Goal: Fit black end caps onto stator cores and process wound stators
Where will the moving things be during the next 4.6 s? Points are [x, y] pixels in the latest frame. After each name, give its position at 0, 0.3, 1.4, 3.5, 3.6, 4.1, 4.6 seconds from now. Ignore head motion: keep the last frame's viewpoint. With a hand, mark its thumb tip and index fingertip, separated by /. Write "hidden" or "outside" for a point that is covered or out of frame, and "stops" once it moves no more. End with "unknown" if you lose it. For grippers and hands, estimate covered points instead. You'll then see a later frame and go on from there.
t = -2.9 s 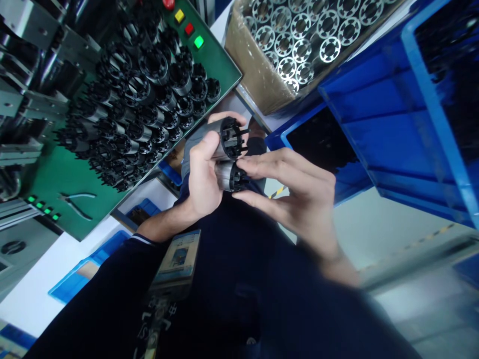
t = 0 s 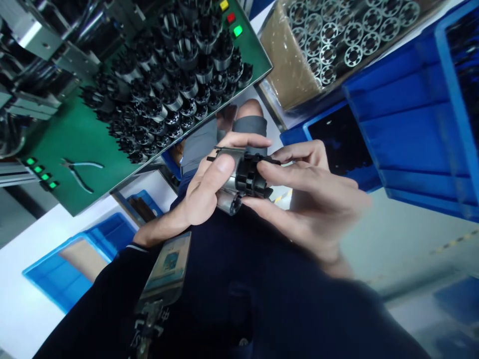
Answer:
steel stator core: [233, 169] [267, 178] [253, 223] [65, 225] [66, 223] [84, 213] [47, 240]
steel stator core: [228, 202] [260, 210] hidden [70, 244] [70, 243] [90, 233] [69, 235]
black plastic end cap: [253, 176] [292, 185] [277, 220] [69, 222] [75, 218] [88, 208] [51, 232]
black plastic end cap: hidden hidden [343, 159] hidden [66, 180] [59, 177] [52, 174]
left hand: [231, 139]/[264, 145] [274, 160]/[290, 154] [310, 242]/[280, 171] [37, 246]/[83, 180] [37, 237]/[84, 177] [52, 232]/[114, 182] [11, 243]/[74, 196]
right hand: [238, 196]/[241, 164] [265, 202]/[297, 179] [293, 198]/[317, 196] unknown

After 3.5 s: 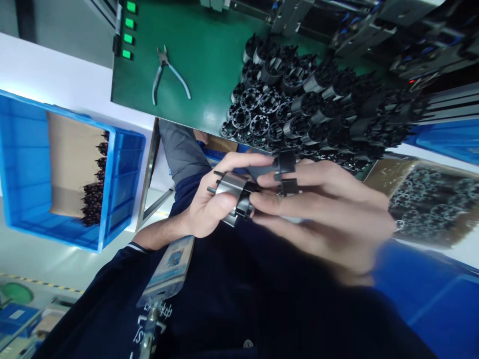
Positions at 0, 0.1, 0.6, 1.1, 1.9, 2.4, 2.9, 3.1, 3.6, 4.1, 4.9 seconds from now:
steel stator core: [232, 191] [237, 192] [241, 187] [216, 194] [200, 151] [206, 161] [277, 166] [271, 113] [282, 99] [267, 93] hidden
steel stator core: [231, 217] [234, 218] [240, 215] [231, 206] [212, 186] [213, 194] hidden hidden hidden hidden hidden
black plastic end cap: [248, 198] [251, 199] [256, 192] [234, 197] [217, 150] [223, 162] [292, 169] [270, 110] [284, 96] [268, 89] hidden
black plastic end cap: hidden [292, 170] [294, 164] [295, 157] [234, 185] [232, 194] hidden hidden hidden hidden hidden
blue-handled cutting pliers: [165, 68] [165, 68] [165, 68] [165, 68] [165, 68] [165, 68] [165, 68] [165, 68] [165, 68] [165, 68] [163, 50]
left hand: [222, 203]/[271, 163] [233, 198]/[279, 164] [259, 214]/[274, 180] [245, 206]/[253, 168] [209, 114]/[220, 124] [198, 138]/[220, 147] [285, 176]/[277, 158] [285, 133]/[275, 101] [297, 116]/[282, 89] [277, 118]/[275, 70] [164, 71]/[154, 82]

